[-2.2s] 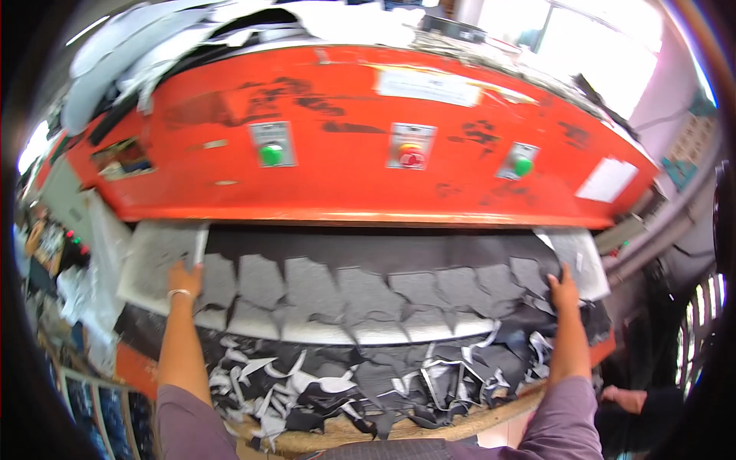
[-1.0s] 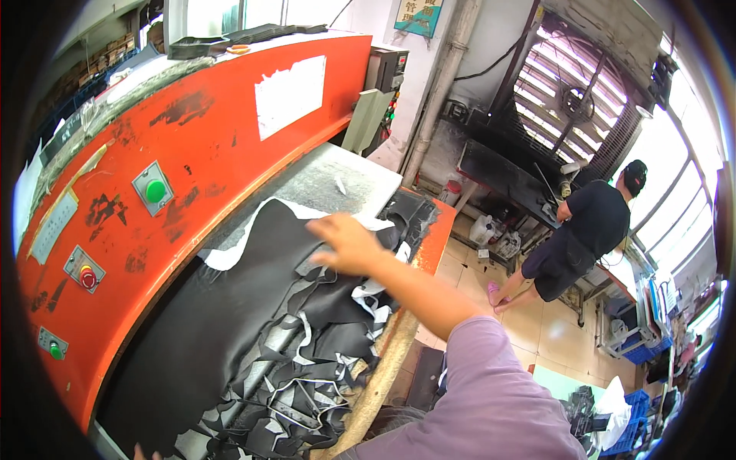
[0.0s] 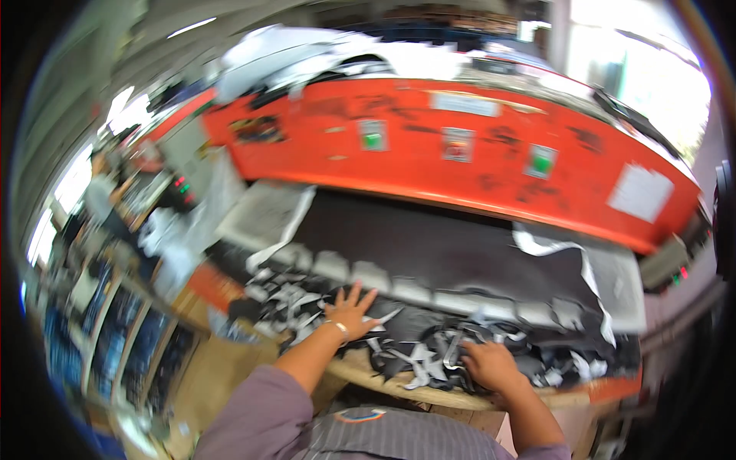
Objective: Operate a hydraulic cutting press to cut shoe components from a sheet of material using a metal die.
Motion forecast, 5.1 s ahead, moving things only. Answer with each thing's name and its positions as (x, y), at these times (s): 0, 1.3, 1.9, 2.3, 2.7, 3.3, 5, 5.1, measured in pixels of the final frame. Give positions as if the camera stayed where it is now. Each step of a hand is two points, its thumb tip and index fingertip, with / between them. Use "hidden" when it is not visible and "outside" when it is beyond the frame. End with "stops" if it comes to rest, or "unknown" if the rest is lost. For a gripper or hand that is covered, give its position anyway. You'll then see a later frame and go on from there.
metal cutting die: hidden hidden (319, 230) (305, 224) (306, 224) (308, 223) hidden hidden
black leather sheet: (425, 251) (350, 214) (341, 214) (341, 214) (334, 215) (342, 216) hidden hidden
sliding press table with wooden handle bar: (408, 322) (408, 322) (408, 322) (408, 322) (408, 322) (408, 322) (390, 242) (382, 243)
left hand: (383, 325)/(376, 296) (315, 232)/(317, 217) (288, 238)/(293, 225) (283, 241)/(288, 232) (285, 240)/(286, 228) (290, 222)/(294, 208) (367, 284)/(358, 263) (365, 286)/(356, 266)
right hand: (469, 360)/(469, 348) (400, 242)/(406, 239) (317, 210)/(322, 211) (305, 231)/(325, 208) (312, 250)/(323, 221) (312, 246)/(322, 219) (369, 144)/(374, 125) (343, 159)/(344, 140)

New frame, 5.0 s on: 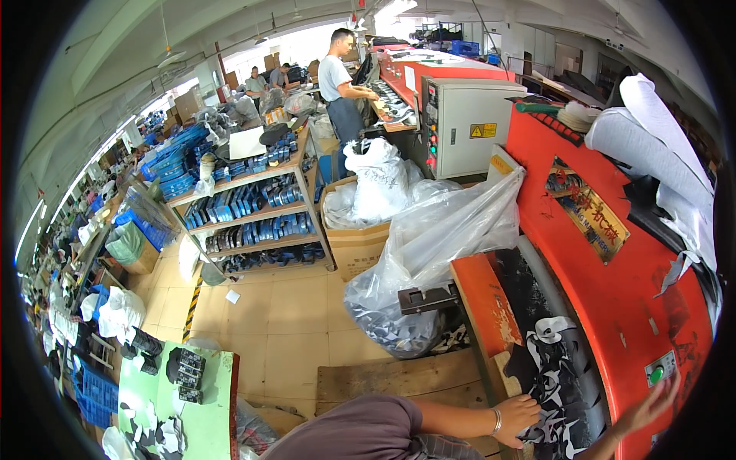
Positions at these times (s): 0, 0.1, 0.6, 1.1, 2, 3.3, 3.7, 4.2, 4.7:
metal cutting die: hidden hidden (563, 357) (531, 370) (549, 371) (551, 369) (552, 368) (553, 364) hidden
sliding press table with wooden handle bar: (552, 402) (547, 398) (471, 420) stops
left hand: (513, 444)/(527, 420) (510, 444)/(524, 420) (503, 403)/(523, 389) (501, 384)/(524, 352) (516, 360)/(535, 342) (517, 361)/(540, 342) (518, 359)/(541, 344) (520, 356)/(540, 338) (629, 386)/(618, 382)
right hand: (650, 374)/(666, 360) (630, 364)/(646, 347) (551, 379)/(577, 360) (506, 387)/(526, 377) (533, 391)/(563, 380) (529, 397)/(563, 390) (532, 395)/(562, 389) (542, 397)/(576, 395) unknown

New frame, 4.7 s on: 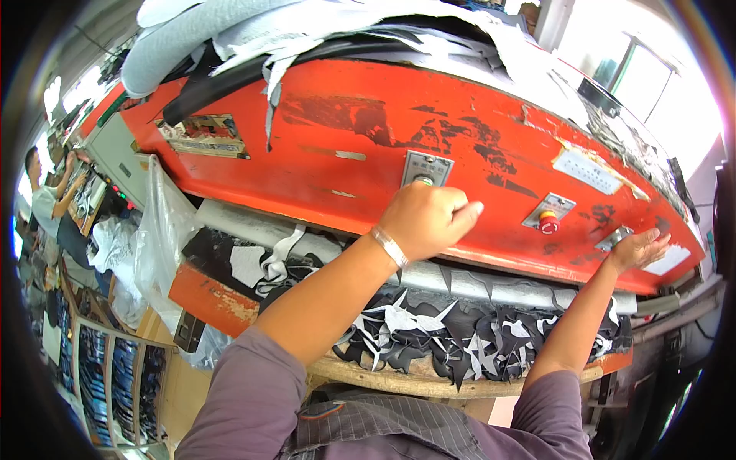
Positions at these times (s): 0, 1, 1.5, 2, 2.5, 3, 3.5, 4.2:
metal cutting die: hidden hidden (398, 273) (354, 324) (433, 258) (423, 266) (422, 275) (414, 278)
sliding press table with wooden handle bar: (425, 322) (403, 317) (406, 356) stops
cut leather piece with white backing: hidden hidden hidden (382, 297) (409, 307) (407, 311) (372, 320) (379, 309)
left hand: (469, 208)/(450, 216) (418, 361)/(409, 360) (392, 317)/(385, 280) (332, 324)/(333, 322) (404, 297)/(394, 275) (405, 298)/(398, 285) (380, 300)/(375, 295) (367, 320)/(378, 303)
right hand: (654, 228)/(667, 232) (447, 379)/(448, 356) (416, 295)/(418, 256) (361, 357)/(361, 327) (432, 281)/(443, 259) (430, 296)/(442, 266) (431, 307)/(442, 287) (435, 307)/(445, 289)

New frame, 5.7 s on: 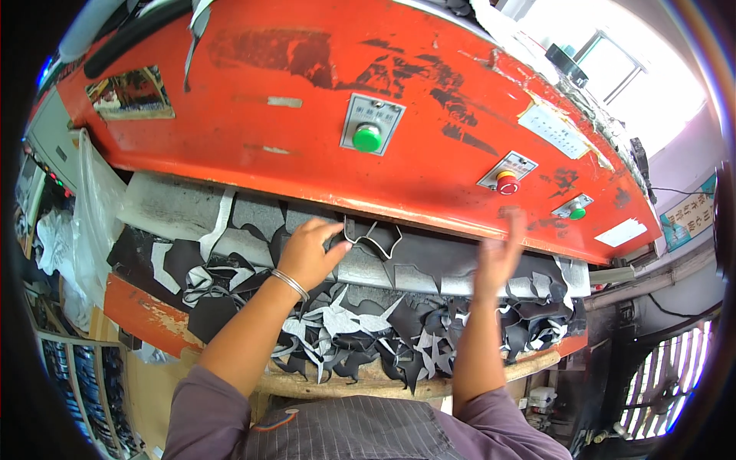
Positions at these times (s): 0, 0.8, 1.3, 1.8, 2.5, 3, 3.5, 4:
metal cutting die: (373, 237) (373, 237) (373, 237) (361, 245) (425, 232) (429, 240) (429, 240) (460, 252)
sliding press table with wooden handle bar: (368, 322) (360, 320) (346, 317) (392, 316) stops
left hand: (351, 246)/(343, 232) (346, 397)/(336, 371) (336, 395)/(333, 370) (350, 283)/(346, 232) (265, 299)/(255, 283) (409, 269)/(398, 253) (410, 271)/(401, 255) (404, 187)/(396, 186)
right hand: (487, 243)/(516, 214) (353, 391)/(355, 372) (364, 346)/(367, 310) (357, 291)/(372, 252) (416, 266)/(429, 223) (436, 280)/(455, 243) (437, 281)/(455, 244) (607, 203)/(625, 202)

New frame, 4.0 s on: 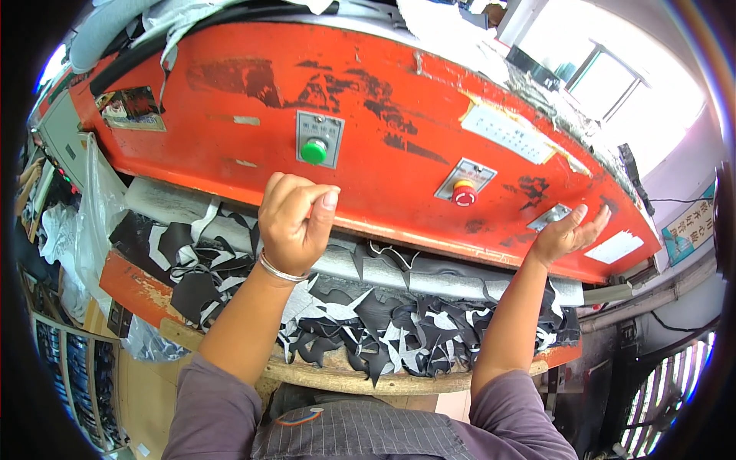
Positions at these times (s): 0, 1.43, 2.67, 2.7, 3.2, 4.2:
metal cutting die: (393, 254) (378, 256) (431, 245) (431, 245) (433, 244) (436, 255)
left hand: (338, 194)/(332, 193) (364, 292)/(359, 259) (347, 299)/(338, 279) (360, 300)/(351, 278) (407, 282)/(409, 273) (405, 275)/(409, 257)
right hand: (579, 207)/(601, 206) (383, 284)/(384, 242) (481, 273)/(481, 268) (483, 271)/(481, 267) (462, 270)/(457, 258) (455, 287)/(462, 255)

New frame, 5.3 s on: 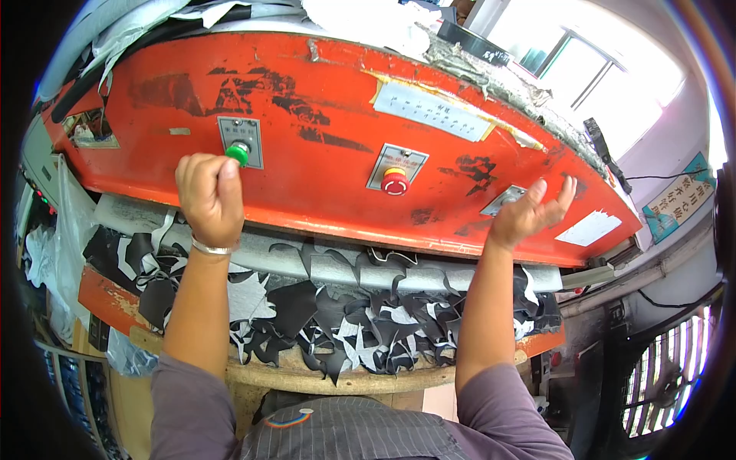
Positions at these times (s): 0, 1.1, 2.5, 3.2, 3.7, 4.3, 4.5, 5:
metal cutting die: (393, 255) (393, 255) (437, 241) (436, 247) (446, 246) stops
sliding press table with wooden handle bar: (328, 316) (348, 313) (361, 321) (361, 321) (361, 321) (361, 321) (356, 316) (373, 312)
left hand: (237, 154)/(237, 159) (348, 356)/(346, 349) (324, 304)/(310, 280) (429, 274)/(419, 261) (377, 235)/(364, 227) (391, 373)/(378, 363) (417, 396)/(411, 380) (425, 354)/(419, 343)
right hand: (531, 179)/(559, 174) (397, 321)/(397, 289) (450, 270)/(457, 233) (453, 278)/(456, 241) (487, 251)/(505, 221) (441, 364)/(442, 348) (437, 386)/(439, 368) (448, 333)/(445, 309)

